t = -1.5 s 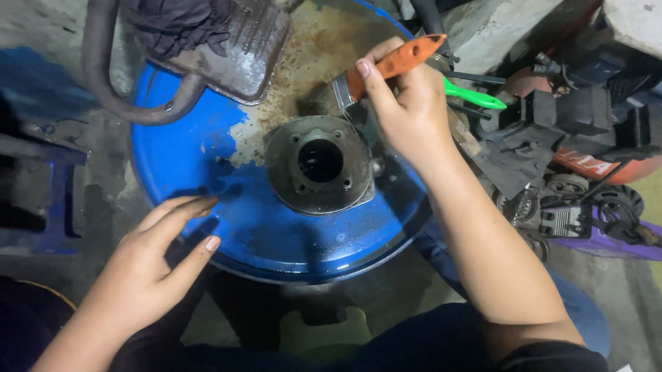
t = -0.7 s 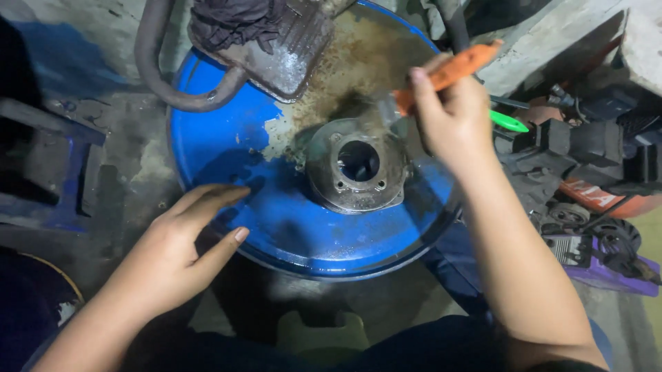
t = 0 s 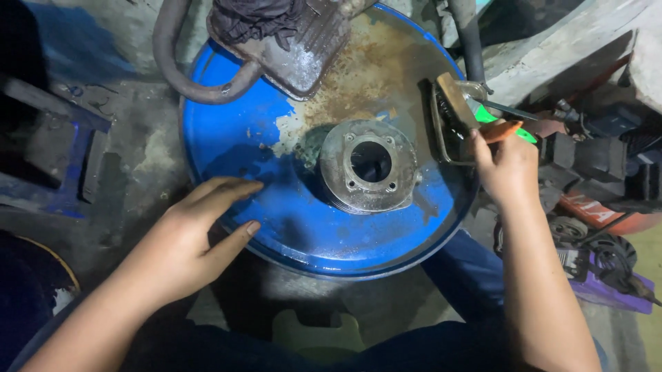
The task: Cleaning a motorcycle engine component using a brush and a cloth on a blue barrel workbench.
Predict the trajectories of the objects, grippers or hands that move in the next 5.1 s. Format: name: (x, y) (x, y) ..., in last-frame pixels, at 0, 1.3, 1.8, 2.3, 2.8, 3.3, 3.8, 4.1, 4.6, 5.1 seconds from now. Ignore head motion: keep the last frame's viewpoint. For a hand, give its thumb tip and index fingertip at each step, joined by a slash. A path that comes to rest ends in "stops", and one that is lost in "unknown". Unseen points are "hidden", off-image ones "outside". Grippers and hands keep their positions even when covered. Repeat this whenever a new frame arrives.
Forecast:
orange-handled paintbrush: (486, 136) (485, 180) (475, 111) (377, 130) (388, 124) (464, 185) (460, 158) (452, 148) (462, 139) (464, 126)
left hand: (254, 227)/(261, 187) (250, 238)/(258, 196) (252, 234)/(258, 193) (260, 232)/(268, 190) (255, 234)/(263, 189) (253, 234)/(261, 193) (261, 232)/(270, 190) stops
right hand: (476, 136)/(478, 142) (478, 167)/(476, 187) (465, 97)/(464, 111) (355, 128)/(360, 131) (374, 116)/(377, 119) (451, 177)/(451, 186) (455, 139)/(445, 161) (446, 129)/(440, 152) (461, 119)/(457, 139) (465, 104)/(458, 126)

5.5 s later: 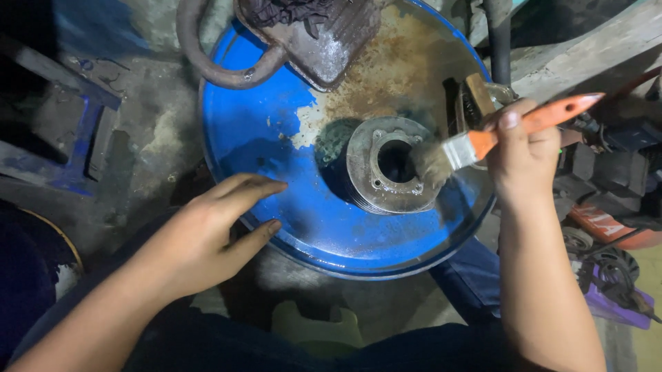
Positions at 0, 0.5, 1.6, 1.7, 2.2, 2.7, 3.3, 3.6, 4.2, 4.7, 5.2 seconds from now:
orange-handled paintbrush: (502, 133) (496, 145) (488, 176) (482, 175) (478, 163) stops
dark purple-grey cloth: (288, 10) hidden outside outside outside (393, 24) (369, 87) (342, 112) (351, 127) (342, 129) (334, 124)
left hand: (277, 228)/(289, 187) (275, 224)/(288, 185) outside outside outside (361, 18)/outside (334, 106)/(309, 82) (324, 124)/(303, 100) (328, 136)/(307, 111) (330, 142)/(307, 117) (326, 135)/(303, 111)
right hand: (510, 113)/(500, 131) (501, 124)/(494, 141) (472, 182)/(480, 157) (463, 200)/(476, 159) (483, 185)/(499, 142) (427, 151)/(449, 84) (518, 120)/(527, 117) (456, 181)/(441, 163) (439, 257)/(422, 203) (435, 207)/(427, 155) (406, 190)/(412, 123)

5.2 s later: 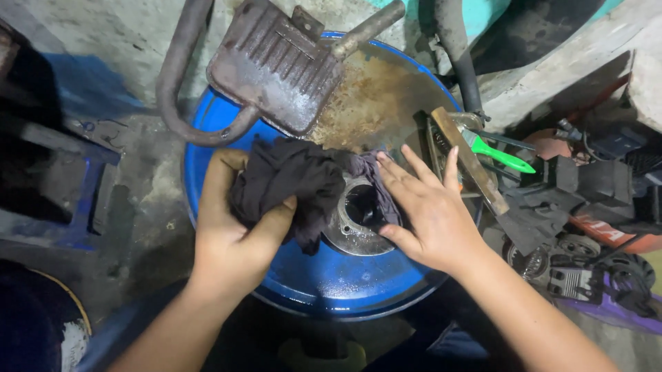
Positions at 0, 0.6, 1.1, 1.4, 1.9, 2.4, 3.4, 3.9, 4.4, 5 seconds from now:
dark purple-grey cloth: (293, 187) (276, 181) (268, 183) (265, 187) (262, 190) (257, 189) (255, 198) (244, 196) (244, 199) (249, 194)
left hand: (286, 198)/(263, 179) (268, 187)/(241, 170) (261, 188)/(233, 171) (256, 189)/(231, 171) (255, 188)/(231, 170) (249, 189)/(224, 178) (243, 202)/(219, 183) (239, 203)/(212, 179) (236, 214)/(206, 179) (235, 205)/(204, 179)
right hand: (376, 234)/(378, 167) (337, 279)/(330, 211) (334, 266)/(330, 191) (347, 298)/(327, 229) (367, 311)/(338, 245) (368, 327)/(342, 256) (410, 327)/(379, 275) (400, 308)/(370, 258) (411, 310)/(382, 261) (416, 283)/(407, 257)

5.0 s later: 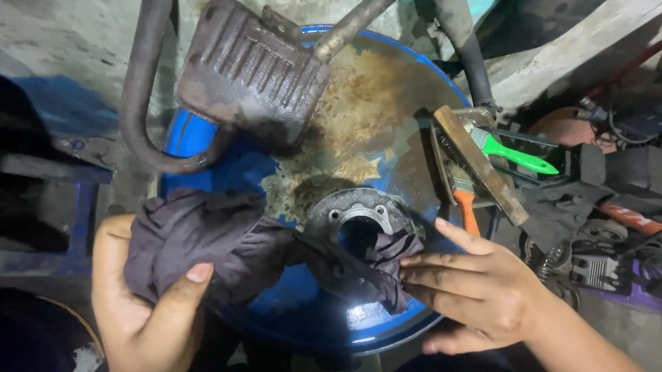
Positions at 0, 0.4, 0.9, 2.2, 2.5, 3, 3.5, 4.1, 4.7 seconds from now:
dark purple-grey cloth: (217, 248) (216, 248) (224, 244) (186, 256) (196, 252) (190, 255) (236, 241) stops
left hand: (202, 265)/(165, 234) (204, 267)/(161, 236) (214, 265)/(177, 237) (176, 279)/(131, 229) (183, 272)/(132, 227) (183, 273)/(129, 227) (231, 255)/(196, 224) (232, 240)/(201, 221) (228, 248)/(194, 231)
right hand: (422, 338)/(411, 298) (423, 305)/(407, 285) (396, 252)/(378, 212) (402, 309)/(405, 302) (405, 310)/(404, 300) (403, 308)/(405, 292) (366, 218)/(364, 202) (338, 326)/(321, 290) (390, 327)/(370, 304)

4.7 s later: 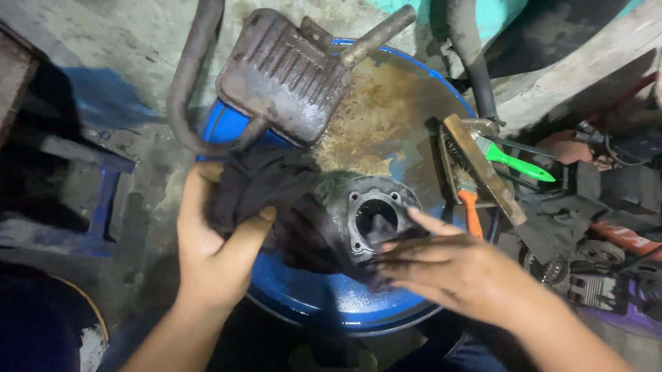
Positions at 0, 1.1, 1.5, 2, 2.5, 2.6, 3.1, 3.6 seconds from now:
dark purple-grey cloth: (274, 202) (298, 194) (306, 188) (300, 186) (289, 183) stops
left hand: (267, 208)/(240, 191) (282, 199)/(261, 180) (298, 192)/(277, 177) (291, 186)/(272, 161) (276, 186)/(257, 157) (274, 186)/(255, 164) (268, 186)/(245, 164) (269, 183)/(246, 159)
right hand: (400, 294)/(383, 274) (415, 227)/(411, 210) (419, 223)/(416, 208) (400, 255)/(403, 247) (407, 232)/(414, 224) (409, 233)/(410, 218) (425, 240)/(428, 206) (379, 269)/(380, 251)

